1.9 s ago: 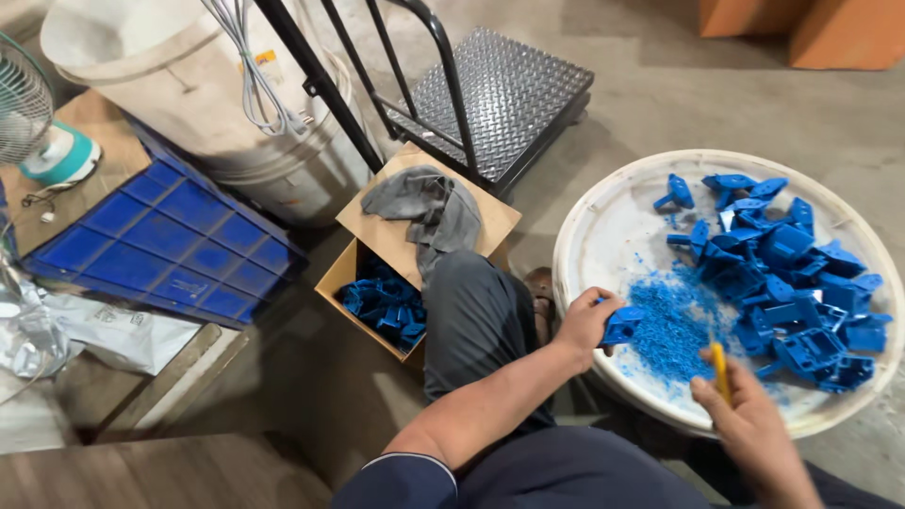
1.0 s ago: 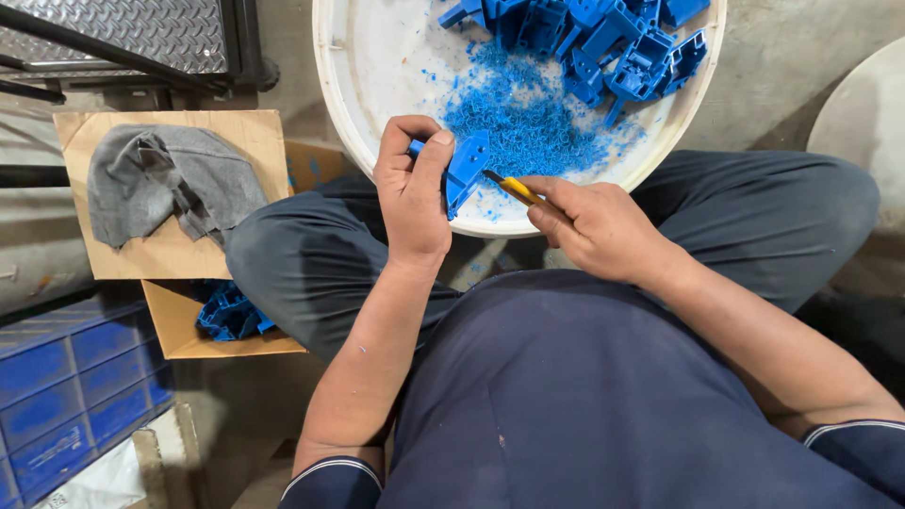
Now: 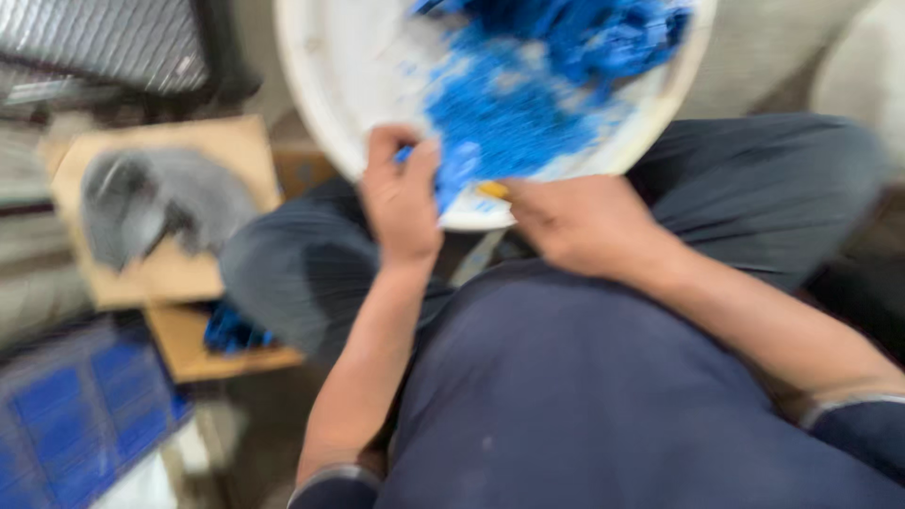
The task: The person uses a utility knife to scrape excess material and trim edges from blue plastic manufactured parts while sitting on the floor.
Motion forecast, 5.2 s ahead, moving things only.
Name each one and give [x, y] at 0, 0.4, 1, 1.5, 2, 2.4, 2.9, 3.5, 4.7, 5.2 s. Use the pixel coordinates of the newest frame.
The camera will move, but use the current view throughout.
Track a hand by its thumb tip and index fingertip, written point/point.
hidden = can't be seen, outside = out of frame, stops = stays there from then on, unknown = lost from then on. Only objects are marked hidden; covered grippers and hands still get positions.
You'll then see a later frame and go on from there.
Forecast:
blue plastic molded part: [452, 173] [402, 165] [461, 162] [478, 169] [477, 170] [481, 173] [478, 169] [479, 170] [482, 146] [490, 142]
yellow utility knife: [503, 192] [448, 191] [522, 183] [516, 199] [523, 200] [518, 209] [522, 192] [517, 200] [563, 161] [573, 154]
left hand: [426, 152]/[419, 153] [384, 150]/[365, 115] [448, 136]/[440, 142] [462, 145]/[454, 149] [464, 149]/[453, 153] [467, 150]/[456, 153] [465, 145]/[454, 152] [462, 143]/[453, 150] [460, 124]/[451, 135] [473, 124]/[472, 124]
right hand: [503, 221]/[489, 198] [460, 218]/[437, 177] [535, 205]/[517, 170] [527, 215]/[508, 187] [534, 219]/[516, 184] [531, 226]/[510, 193] [538, 208]/[519, 181] [537, 215]/[516, 185] [562, 177]/[565, 158] [564, 172]/[567, 161]

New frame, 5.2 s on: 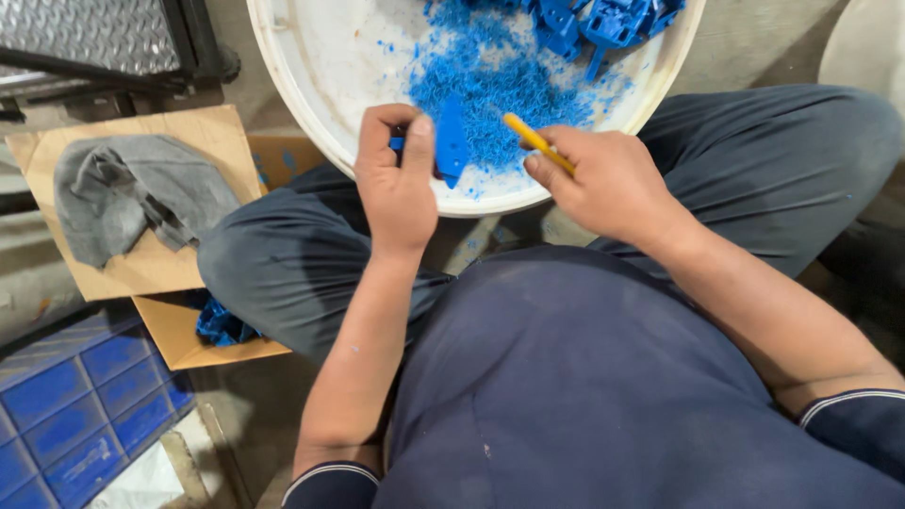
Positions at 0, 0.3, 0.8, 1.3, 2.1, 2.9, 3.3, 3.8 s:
blue plastic molded part: [447, 141] [464, 169] [452, 206] [468, 217] [465, 208] [472, 204] [464, 198] [474, 207]
yellow utility knife: [539, 144] [504, 141] [511, 209] [504, 224] [501, 207] [506, 193] [522, 191] [523, 207]
left hand: [425, 124]/[425, 124] [462, 189]/[450, 140] [493, 244]/[464, 180] [500, 257]/[482, 194] [514, 222]/[481, 181] [526, 211]/[475, 176] [519, 218]/[471, 170] [520, 235]/[488, 180]
right hand: [530, 165]/[534, 152] [501, 176]/[505, 174] [517, 214]/[501, 193] [512, 232]/[508, 207] [525, 212]/[505, 194] [525, 208]/[509, 181] [532, 199]/[526, 190] [524, 215]/[526, 198]

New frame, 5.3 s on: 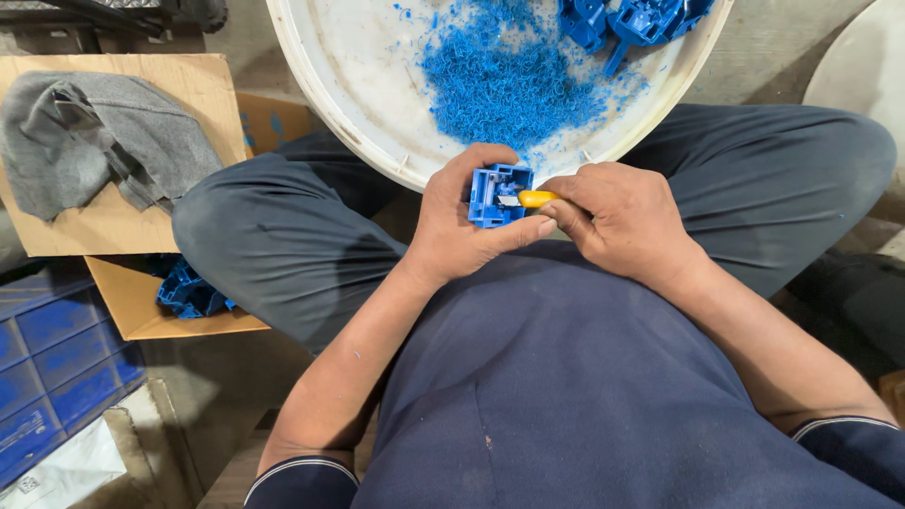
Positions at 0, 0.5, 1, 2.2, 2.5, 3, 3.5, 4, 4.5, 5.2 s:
blue plastic molded part: [499, 195] [396, 207] [386, 189] [507, 178] [508, 180] [510, 172] [518, 180] [523, 183] [507, 165] [516, 173]
yellow utility knife: [540, 199] [466, 203] [464, 190] [548, 177] [546, 175] [545, 167] [542, 173] [543, 177] [558, 163] [552, 162]
left hand: [547, 227]/[519, 166] [449, 216]/[408, 181] [413, 191]/[373, 161] [535, 196]/[518, 146] [538, 196]/[518, 145] [562, 189]/[518, 145] [567, 199]/[521, 147] [571, 197]/[527, 146] [565, 183]/[517, 137] [567, 193]/[519, 141]
right hand: [542, 208]/[541, 192] [490, 213]/[491, 207] [484, 203]/[472, 193] [553, 180]/[550, 173] [553, 183]/[546, 169] [562, 183]/[547, 148] [553, 172]/[557, 185] [554, 186]/[556, 184] [564, 173]/[550, 164] [559, 174]/[547, 157]

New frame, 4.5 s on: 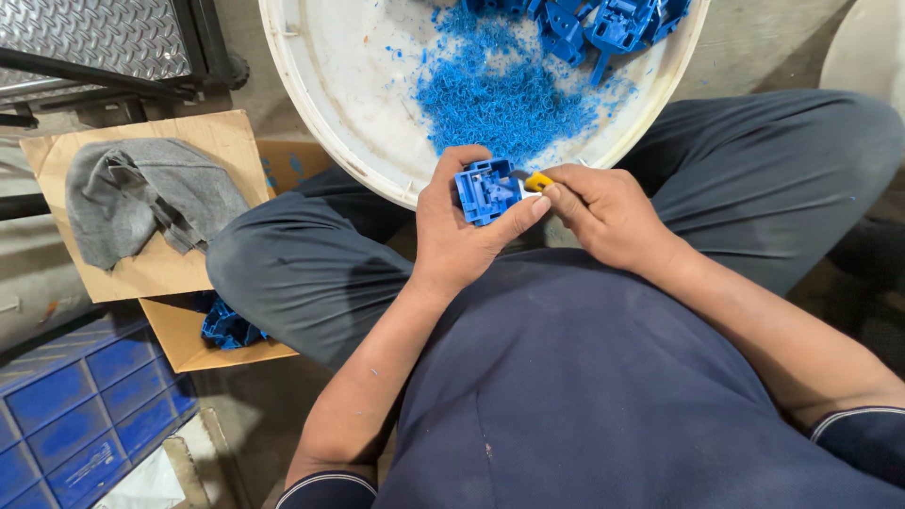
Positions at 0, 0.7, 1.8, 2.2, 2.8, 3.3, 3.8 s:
blue plastic molded part: [486, 191] [497, 197] [495, 200] [502, 211] [501, 215] [501, 215] [497, 204]
yellow utility knife: [542, 182] [535, 182] [533, 197] [530, 213] [533, 216] [531, 216] [534, 202]
left hand: [543, 204]/[495, 163] [548, 212]/[498, 166] [542, 217]/[504, 173] [533, 232]/[515, 180] [530, 244]/[517, 186] [534, 240]/[517, 186] [544, 226]/[510, 175]
right hand: [548, 192]/[535, 184] [543, 193]/[530, 178] [544, 206]/[533, 187] [536, 217]/[534, 210] [540, 231]/[536, 200] [540, 231]/[537, 200] [542, 213]/[534, 193]

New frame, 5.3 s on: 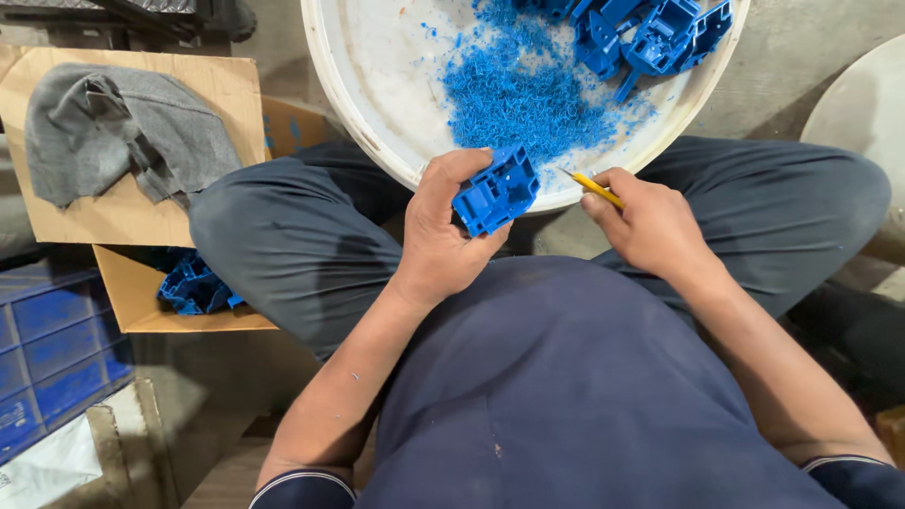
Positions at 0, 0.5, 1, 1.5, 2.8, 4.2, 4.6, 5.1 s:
blue plastic molded part: [495, 189] [532, 170] [530, 181] [500, 184] [488, 183] [493, 189] stops
yellow utility knife: [597, 188] [592, 151] [575, 144] [554, 143] [567, 173] [565, 190] [564, 194] [563, 197]
left hand: [504, 220]/[487, 158] [539, 204]/[526, 156] [557, 201]/[533, 159] [514, 204]/[491, 157] [491, 194]/[472, 154] [508, 192]/[489, 182] stops
right hand: [586, 200]/[598, 188] [553, 172]/[552, 155] [555, 157]/[544, 156] [556, 157]/[534, 165] [564, 183]/[555, 164] [522, 216]/[558, 192] [523, 214]/[563, 197] [524, 217]/[563, 199]

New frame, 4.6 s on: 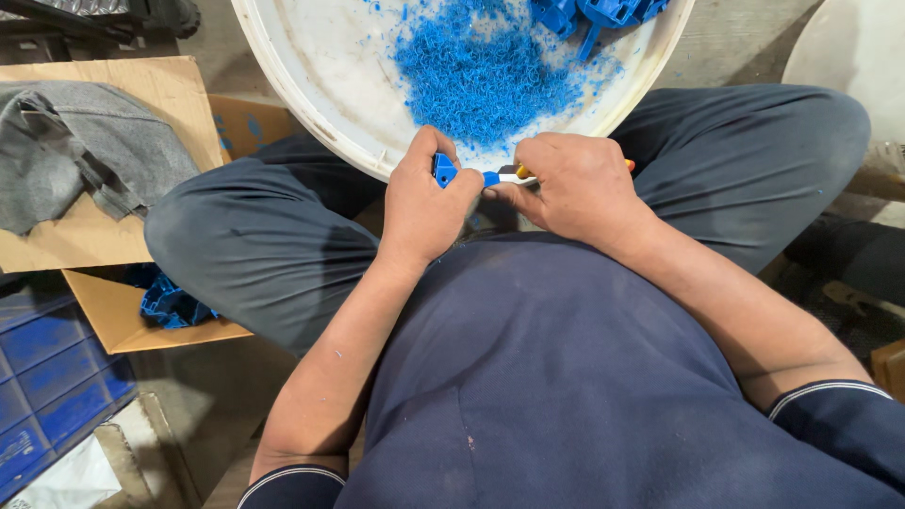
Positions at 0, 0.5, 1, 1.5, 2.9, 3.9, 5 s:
blue plastic molded part: [457, 174] [459, 175] [459, 175] [458, 174] [471, 200] [472, 200] [482, 176]
yellow utility knife: [530, 171] [530, 174] [530, 176] [533, 178] [526, 178] [527, 178] [559, 155]
left hand: [473, 175]/[449, 167] [475, 175]/[448, 166] [476, 177]/[449, 167] [472, 176]/[449, 169] [469, 172]/[479, 167] [471, 170]/[480, 169] [473, 144]/[479, 145]
right hand: [490, 196]/[530, 174] [492, 198]/[531, 176] [492, 199]/[532, 178] [491, 198]/[536, 180] [488, 198]/[530, 189] [488, 197]/[526, 189] [523, 167]/[531, 154]

